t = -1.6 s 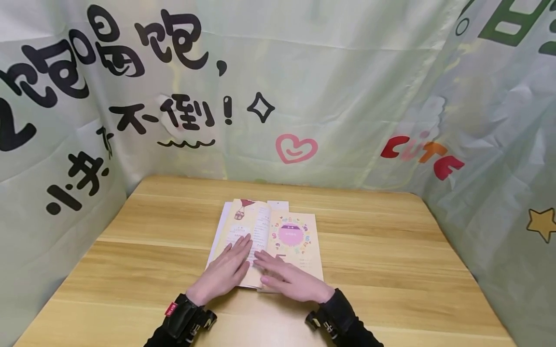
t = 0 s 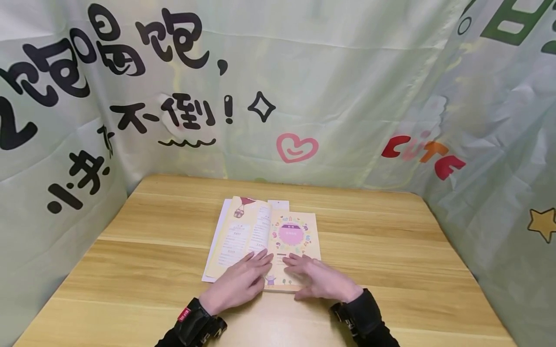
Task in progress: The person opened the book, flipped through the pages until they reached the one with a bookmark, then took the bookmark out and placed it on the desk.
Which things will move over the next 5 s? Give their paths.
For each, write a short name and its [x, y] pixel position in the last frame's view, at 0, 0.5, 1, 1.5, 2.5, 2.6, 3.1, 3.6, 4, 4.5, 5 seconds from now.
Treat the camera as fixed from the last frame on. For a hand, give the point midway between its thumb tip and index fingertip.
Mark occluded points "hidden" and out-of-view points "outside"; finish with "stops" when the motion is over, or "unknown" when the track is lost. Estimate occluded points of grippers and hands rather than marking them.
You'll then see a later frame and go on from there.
left hand: [273, 273] [278, 281] [278, 280] [278, 279] [279, 279] [279, 277] [278, 270] [273, 254] [256, 239] [238, 230] [245, 245]
right hand: [293, 287] [294, 286] [298, 287] [301, 284] [302, 256] [302, 252] [301, 240] [282, 241] [271, 252] [264, 266] [261, 276]

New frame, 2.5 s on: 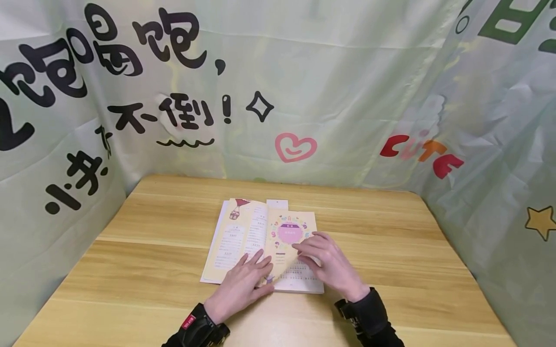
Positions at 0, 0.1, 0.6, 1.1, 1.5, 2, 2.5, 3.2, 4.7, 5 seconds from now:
left hand: [278, 279] [277, 277] [277, 270] [271, 253] [255, 239] [237, 229] [244, 245] [252, 252] [253, 253] unknown
right hand: [300, 256] [301, 252] [300, 240] [281, 240] [270, 252] [263, 265] [259, 275] [268, 261] [289, 218] [291, 218]

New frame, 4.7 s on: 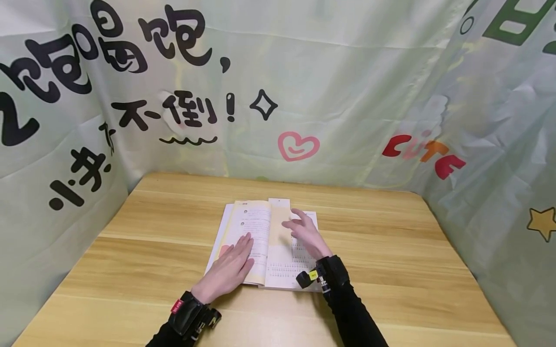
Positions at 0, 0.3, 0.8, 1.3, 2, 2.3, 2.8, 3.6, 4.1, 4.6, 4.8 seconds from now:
beige and white bookmark: [279, 228] [279, 228] [279, 228] [279, 228] [281, 227] [290, 227] [308, 228] [330, 224] [334, 226] stops
right hand: [292, 217] [294, 217] [292, 220] [288, 224] [291, 224] [300, 225] [318, 225] [339, 222] [344, 224] stops

